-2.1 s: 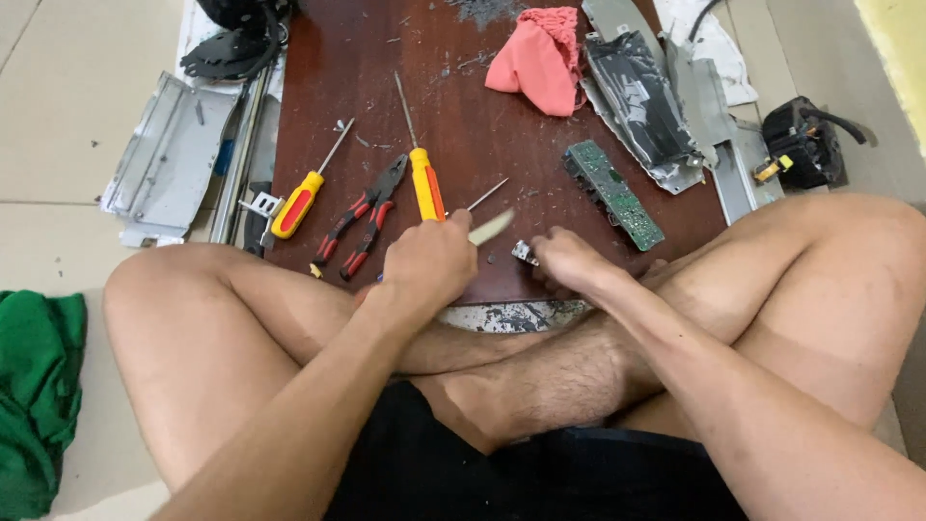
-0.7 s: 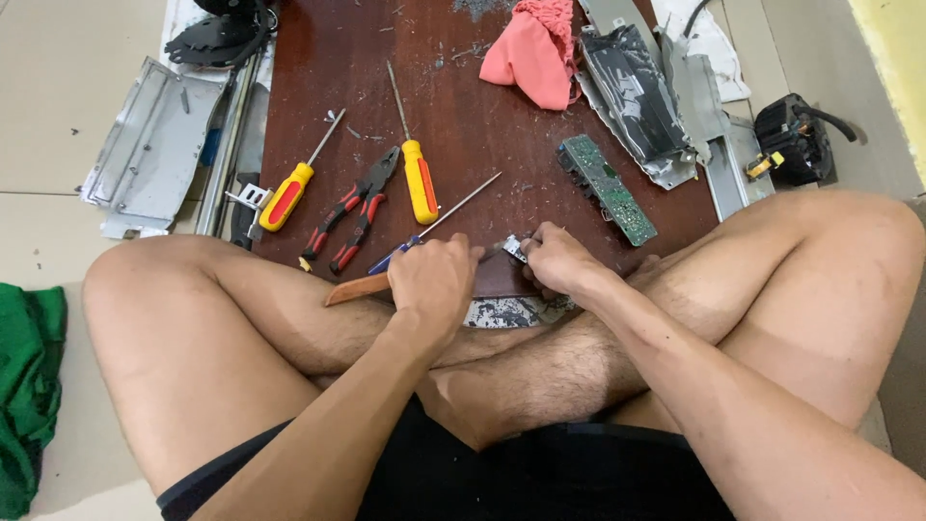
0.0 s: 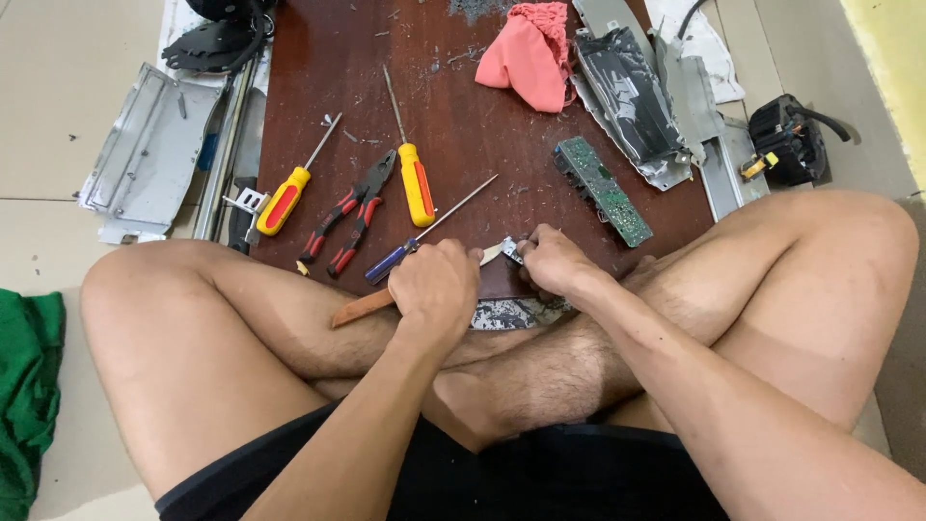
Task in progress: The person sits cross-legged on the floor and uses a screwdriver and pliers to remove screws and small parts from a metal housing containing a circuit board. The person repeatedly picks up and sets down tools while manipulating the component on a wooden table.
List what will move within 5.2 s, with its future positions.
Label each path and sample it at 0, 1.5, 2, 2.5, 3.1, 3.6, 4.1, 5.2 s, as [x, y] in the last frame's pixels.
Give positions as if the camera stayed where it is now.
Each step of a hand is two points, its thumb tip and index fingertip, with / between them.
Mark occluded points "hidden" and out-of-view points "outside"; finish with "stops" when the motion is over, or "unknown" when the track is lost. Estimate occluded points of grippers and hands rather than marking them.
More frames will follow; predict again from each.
knife with wooden handle: [420, 282] [431, 295] [426, 286] [447, 281] [448, 283] [456, 280] [434, 293] [457, 288]
left hand: [475, 256]/[449, 271] [480, 255]/[476, 264] [468, 248]/[469, 259] [479, 257]/[470, 268] [473, 262]/[466, 270] [489, 256]/[485, 265] [478, 255]/[465, 265] [494, 257]/[497, 274]
right hand: [525, 244]/[530, 250] [534, 252]/[545, 247] [525, 251]/[535, 246] [535, 258]/[531, 252] [546, 258]/[536, 248] [528, 264]/[526, 269] stops

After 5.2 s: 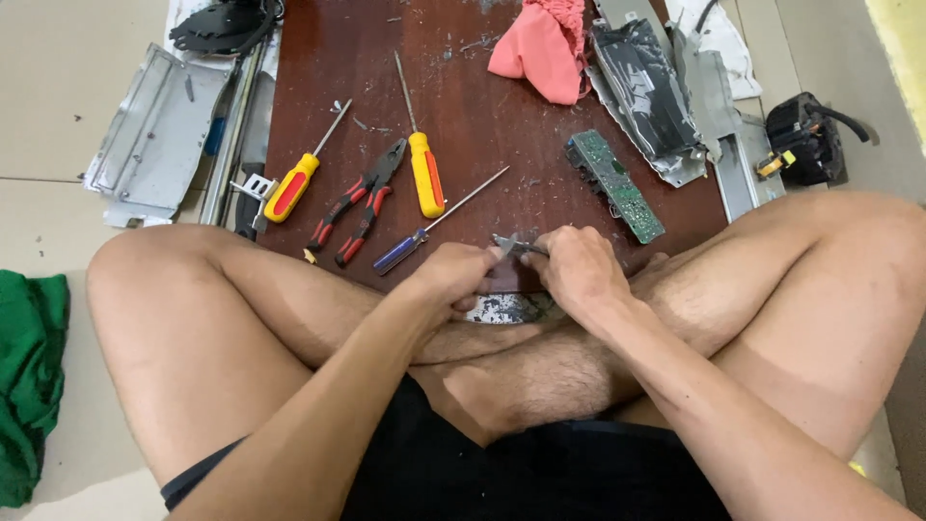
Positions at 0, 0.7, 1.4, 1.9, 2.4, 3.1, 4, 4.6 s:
knife with wooden handle: [460, 282] [445, 292] [441, 296] [458, 284] [467, 278] [475, 254] [493, 261] [484, 249]
small metal bracket: [522, 245] [525, 246] [520, 243] [521, 243] [524, 233] [530, 225] [543, 214] [545, 214]
left hand: [499, 252]/[501, 269] [493, 253]/[479, 261] [491, 259]/[475, 265] [494, 256]/[490, 264] [507, 252]/[508, 263] [508, 230]/[513, 237] [529, 232]/[537, 233] [514, 219]/[522, 229]
right hand: [529, 261]/[526, 268] [527, 262]/[533, 269] [525, 251]/[530, 277] [530, 260]/[535, 274] [529, 244]/[533, 257] [544, 233]/[532, 250] [555, 223]/[540, 238] [556, 220]/[539, 236]

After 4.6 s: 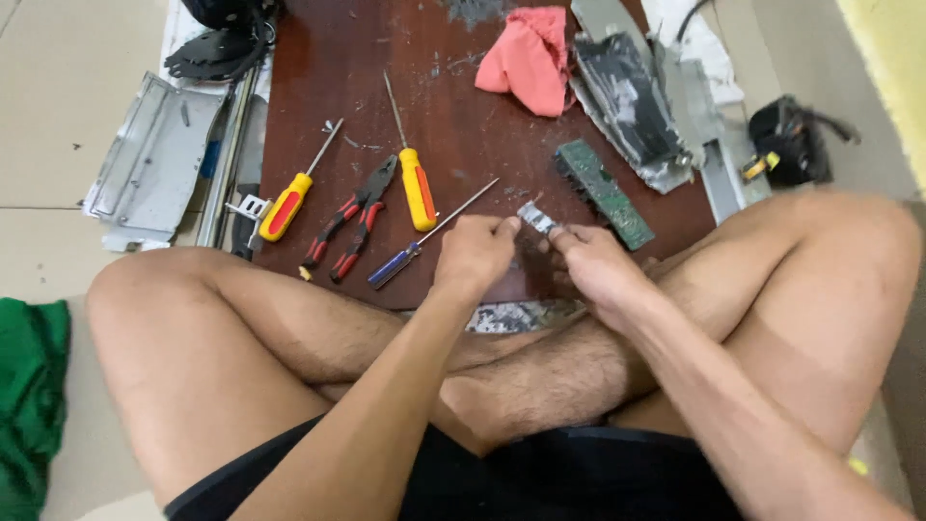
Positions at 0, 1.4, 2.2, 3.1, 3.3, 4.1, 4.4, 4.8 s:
knife with wooden handle: [480, 258] [421, 263] [443, 267] stops
small metal bracket: [540, 221] [522, 247] [528, 235] stops
left hand: [510, 227]/[517, 237] [491, 248]/[470, 258] [494, 242]/[494, 251] [491, 245]/[490, 254] [498, 244]/[488, 259] [495, 241]/[492, 252] [499, 243]/[490, 250] [491, 238]/[489, 249]
right hand: [550, 227]/[535, 243] [533, 259]/[534, 281] [557, 258]/[550, 255] stops

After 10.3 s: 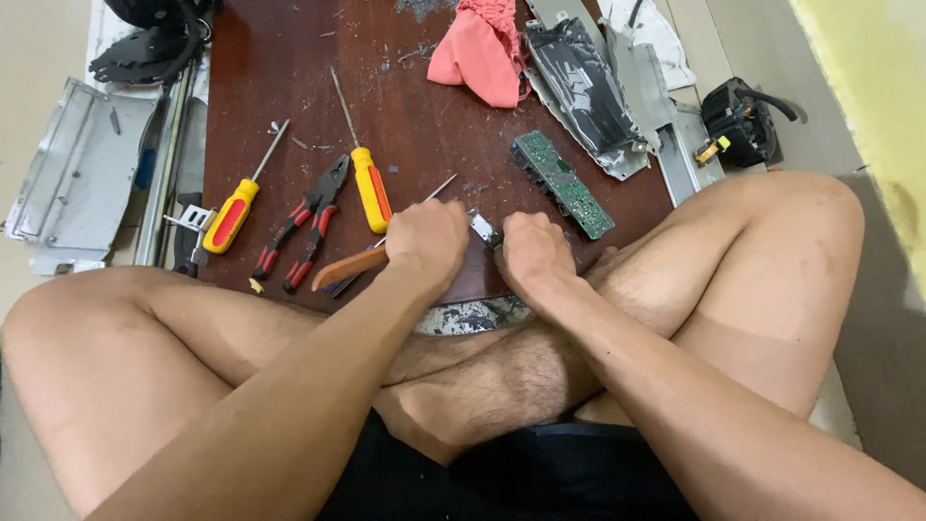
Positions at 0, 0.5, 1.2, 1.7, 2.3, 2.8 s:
knife with wooden handle: [396, 252] [373, 272] [370, 259] [374, 255] stops
left hand: [442, 221]/[445, 235] [440, 228]/[424, 237] [421, 233]/[425, 242] stops
right hand: [520, 247]/[510, 251] [506, 251]/[504, 237] [486, 261]/[492, 248] stops

